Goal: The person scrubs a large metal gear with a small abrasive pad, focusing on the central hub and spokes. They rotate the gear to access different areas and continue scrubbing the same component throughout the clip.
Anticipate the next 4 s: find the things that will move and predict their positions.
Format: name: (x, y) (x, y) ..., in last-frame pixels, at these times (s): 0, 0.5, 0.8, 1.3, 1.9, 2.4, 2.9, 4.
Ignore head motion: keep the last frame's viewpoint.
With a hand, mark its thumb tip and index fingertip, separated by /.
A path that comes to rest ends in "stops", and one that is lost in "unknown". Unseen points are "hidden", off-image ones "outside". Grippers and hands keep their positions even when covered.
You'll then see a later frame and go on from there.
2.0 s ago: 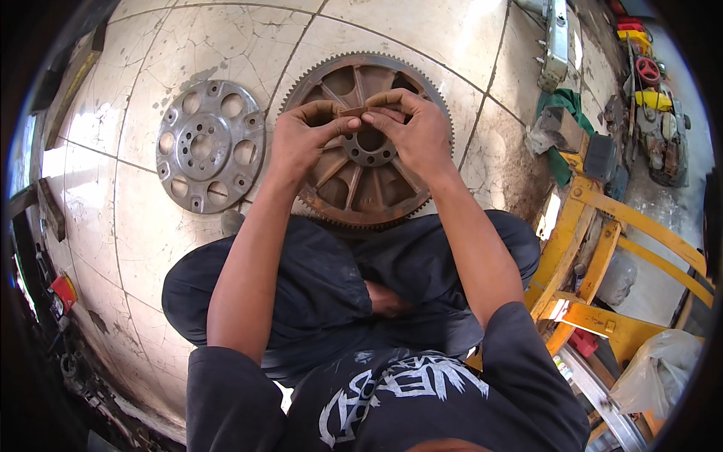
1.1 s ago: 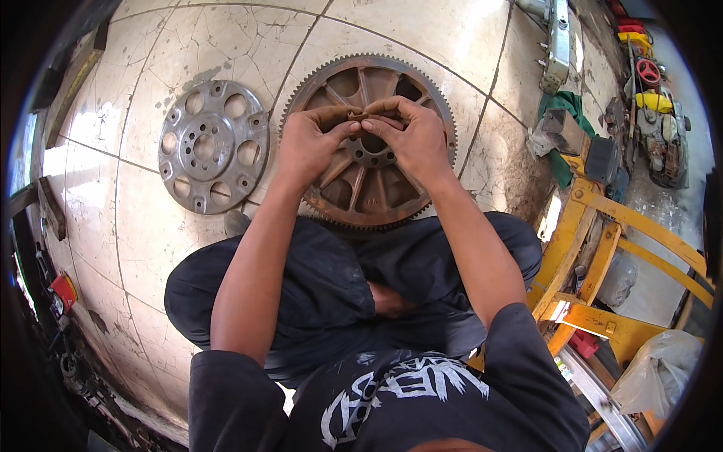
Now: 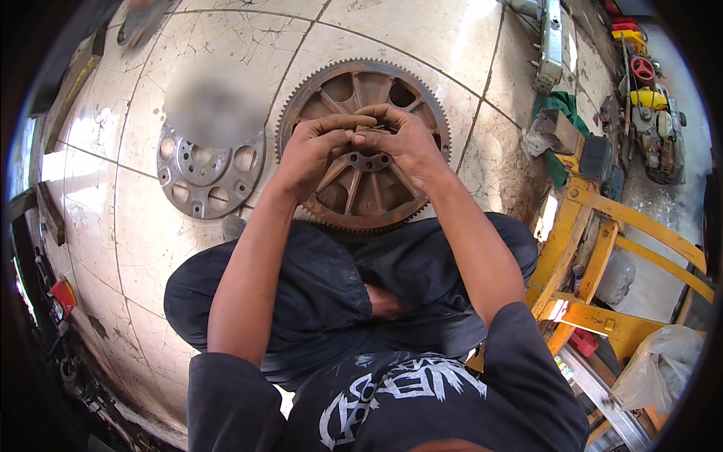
small reddish-brown sandpaper piece: (367, 129) (370, 131) (373, 131) (358, 109) (363, 134) (365, 151) (359, 152) (357, 151)
left hand: (355, 134)/(369, 123) (362, 138)/(372, 124) (368, 147)/(386, 138) (354, 118)/(355, 108) (345, 131)/(317, 89) (354, 151)/(324, 98) (349, 152)/(320, 98) (343, 152)/(318, 99)
right hand: (352, 141)/(356, 117) (352, 143)/(355, 111) (356, 146)/(352, 116) (366, 114)/(357, 106) (389, 128)/(385, 114) (370, 153)/(372, 142) (366, 151)/(368, 143) (361, 153)/(359, 142)

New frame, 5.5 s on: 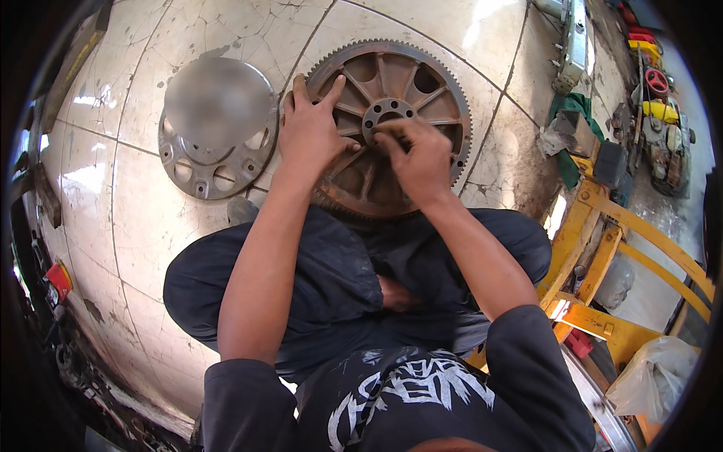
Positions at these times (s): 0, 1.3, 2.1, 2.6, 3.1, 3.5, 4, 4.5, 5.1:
left hand: (350, 146)/(341, 77) (385, 115)/(385, 108) (375, 99)/(360, 87) (360, 105)/(353, 95) (336, 105)/(291, 76) (313, 97)/(294, 81) (330, 102)/(296, 98) (351, 107)/(303, 97) (346, 112)/(298, 95)
right hand: (382, 133)/(386, 123) (388, 117)/(382, 105) (403, 133)/(392, 129) (396, 135)/(386, 131) (419, 122)/(415, 113) (438, 101)/(439, 91) (408, 123)/(409, 113) (403, 145)/(399, 140) (400, 141)/(398, 144)

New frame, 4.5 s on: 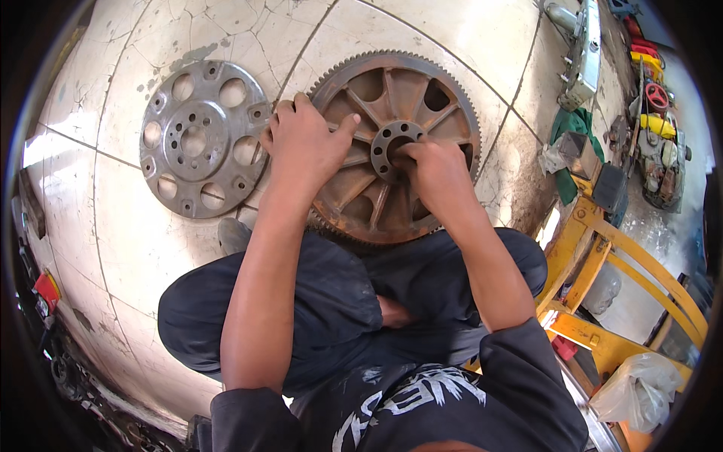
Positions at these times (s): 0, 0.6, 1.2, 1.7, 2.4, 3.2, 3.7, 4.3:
left hand: (351, 118)/(297, 103) (344, 123)/(291, 101) (338, 127)/(288, 101) stops
right hand: (404, 161)/(400, 155) (402, 157)/(398, 159) (407, 160)/(398, 161) (399, 167)/(395, 161) (397, 167)/(388, 160) (387, 161)/(379, 149) (394, 162)/(384, 154) (393, 165)/(385, 153)

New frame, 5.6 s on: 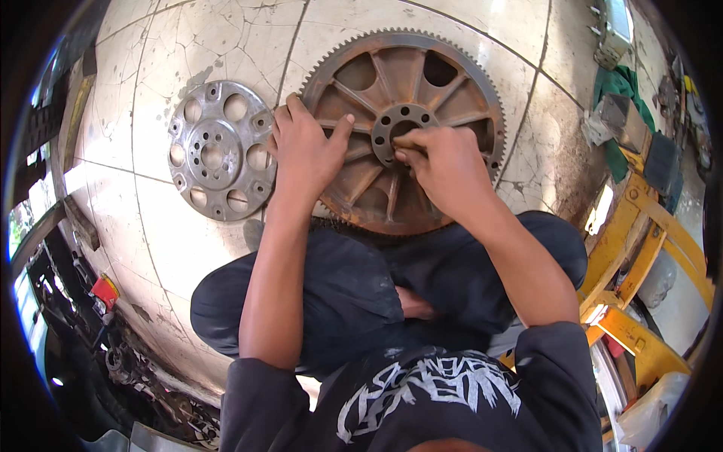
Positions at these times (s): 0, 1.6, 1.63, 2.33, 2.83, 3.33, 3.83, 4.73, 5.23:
small reddish-brown sandpaper piece: (399, 148) (368, 146) (366, 146) (371, 104) (371, 128) (364, 130) (366, 134) (381, 87) (392, 90)
left hand: (344, 123)/(287, 100) (365, 120)/(359, 110) (366, 120)/(361, 111) (370, 111)/(365, 107) (373, 109)/(365, 94) (363, 109)/(358, 98) (362, 107)/(358, 103) (373, 113)/(366, 87) (382, 132)/(385, 119)
right hand: (401, 152)/(393, 141) (380, 110)/(380, 102) (380, 112)/(380, 104) (383, 112)/(379, 87) (386, 106)/(381, 91) (379, 109)/(377, 97) (380, 109)/(378, 97) (412, 72)/(404, 61) (412, 73)/(406, 65)

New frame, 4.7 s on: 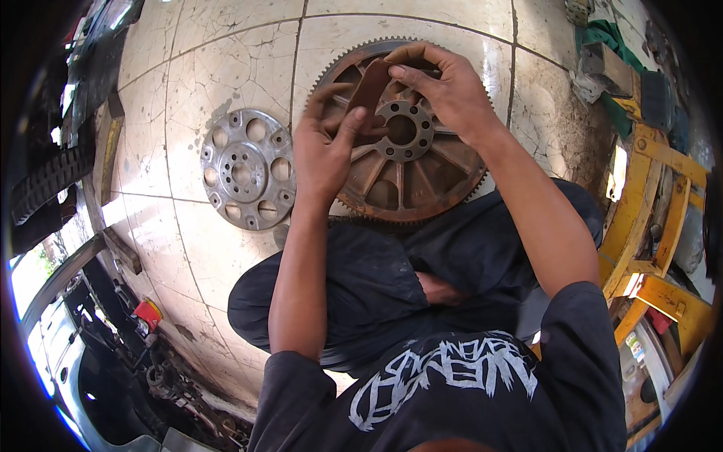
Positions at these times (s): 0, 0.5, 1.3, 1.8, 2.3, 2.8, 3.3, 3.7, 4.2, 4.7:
small reddish-brown sandpaper piece: (369, 90) (379, 91) (367, 112) (360, 110) (355, 95) (351, 93) (345, 88) (359, 84) (355, 88) (369, 96)
left hand: (367, 113)/(359, 94) (375, 126)/(377, 116) (362, 118)/(360, 111) (348, 109)/(355, 106) (346, 117)/(342, 105) (348, 110)/(333, 99) (350, 110)/(334, 91) (359, 109)/(353, 99) (348, 107)/(351, 103) (368, 104)/(368, 104)
right hand: (391, 72)/(385, 65) (394, 74)/(390, 69) (377, 114)/(373, 93) (372, 126)/(365, 107) (371, 131)/(361, 118) (363, 120)/(366, 113) (365, 109)/(366, 97) (367, 103)/(366, 91) (363, 108)/(362, 90) (373, 97)/(370, 109)

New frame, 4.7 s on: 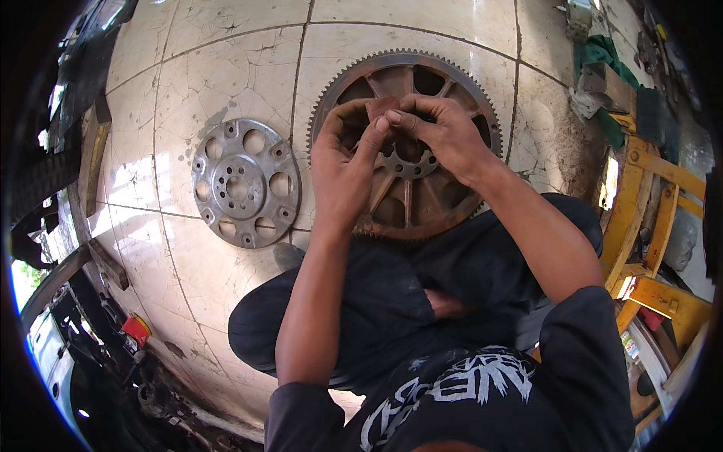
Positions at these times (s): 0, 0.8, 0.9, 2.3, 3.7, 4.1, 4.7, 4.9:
left hand: (382, 118)/(379, 118) (385, 126)/(380, 122) (384, 128)/(379, 127) (378, 133)/(368, 124) (376, 136)/(365, 126) (378, 134)/(366, 125) (381, 137)/(369, 130) (384, 136)/(373, 128)
right hand: (387, 112)/(381, 123) (386, 110)/(384, 114) (384, 112)/(382, 118) (409, 157)/(406, 145) (409, 165)/(414, 155) (403, 172)/(417, 160) (406, 175)/(414, 159) (410, 185)/(416, 160)

